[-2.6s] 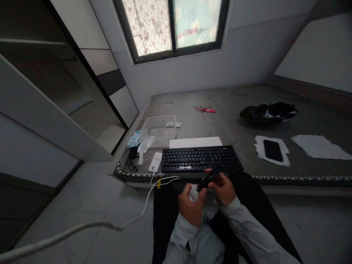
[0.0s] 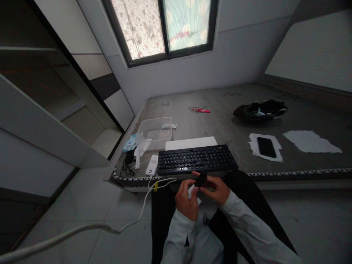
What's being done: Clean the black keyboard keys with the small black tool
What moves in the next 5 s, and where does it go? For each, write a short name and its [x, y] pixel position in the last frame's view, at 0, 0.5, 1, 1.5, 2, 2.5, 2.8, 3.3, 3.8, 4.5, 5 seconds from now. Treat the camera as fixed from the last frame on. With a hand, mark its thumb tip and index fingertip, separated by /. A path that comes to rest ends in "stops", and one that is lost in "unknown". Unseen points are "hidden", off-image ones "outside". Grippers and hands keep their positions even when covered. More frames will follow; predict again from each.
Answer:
small black cleaning tool: [201, 180] [200, 180] [222, 179] [231, 176] [221, 161] [204, 155] [201, 154] [198, 156] [198, 157] [197, 159] [193, 163]
crumpled white wipe: [192, 192] [193, 194] [192, 195] [189, 191] [190, 182] [191, 175] stops
left hand: [195, 187]/[196, 184] [192, 187]/[194, 184] [190, 185]/[193, 180] [187, 181]/[191, 181] [194, 180]/[195, 170] [191, 176]/[192, 168] stops
right hand: [201, 189]/[194, 174] [208, 183]/[198, 173] [229, 165]/[228, 176] [240, 166]/[241, 176] [226, 154]/[223, 163] [205, 148]/[202, 156] [203, 148]/[201, 157] [199, 150]/[198, 158] [198, 151]/[197, 160] [197, 153]/[196, 161] [191, 160]/[191, 166]

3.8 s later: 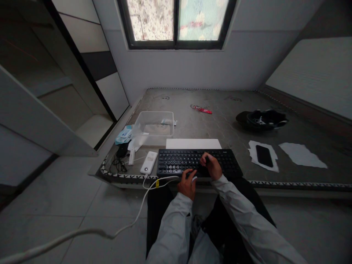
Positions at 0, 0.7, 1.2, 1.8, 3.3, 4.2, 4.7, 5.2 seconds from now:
small black cleaning tool: [207, 161] [205, 163] [201, 168] [197, 166] [194, 173] [219, 156] [210, 156] [209, 157]
right hand: [209, 155]/[206, 164] [207, 157]/[204, 165] [199, 163]/[198, 170] [194, 161]/[195, 167] [190, 171]/[192, 174] [224, 150]/[217, 159] [211, 149]/[208, 158] [212, 149]/[207, 159]

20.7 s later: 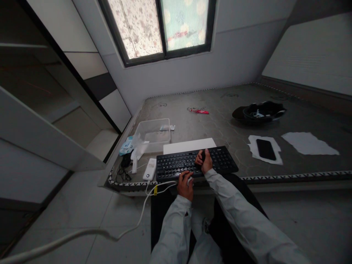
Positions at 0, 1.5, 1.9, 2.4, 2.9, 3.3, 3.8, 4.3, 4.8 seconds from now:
small black cleaning tool: [203, 156] [203, 157] [203, 157] [205, 159] [202, 161] [202, 161] [201, 163] [199, 165] [205, 161]
right hand: [206, 149]/[201, 158] [206, 149]/[201, 159] [205, 150]/[201, 158] [206, 151]/[203, 160] [204, 153]/[201, 162] [204, 155]/[202, 163] [201, 157]/[201, 166] [199, 159]/[199, 168] [206, 156]/[205, 165]

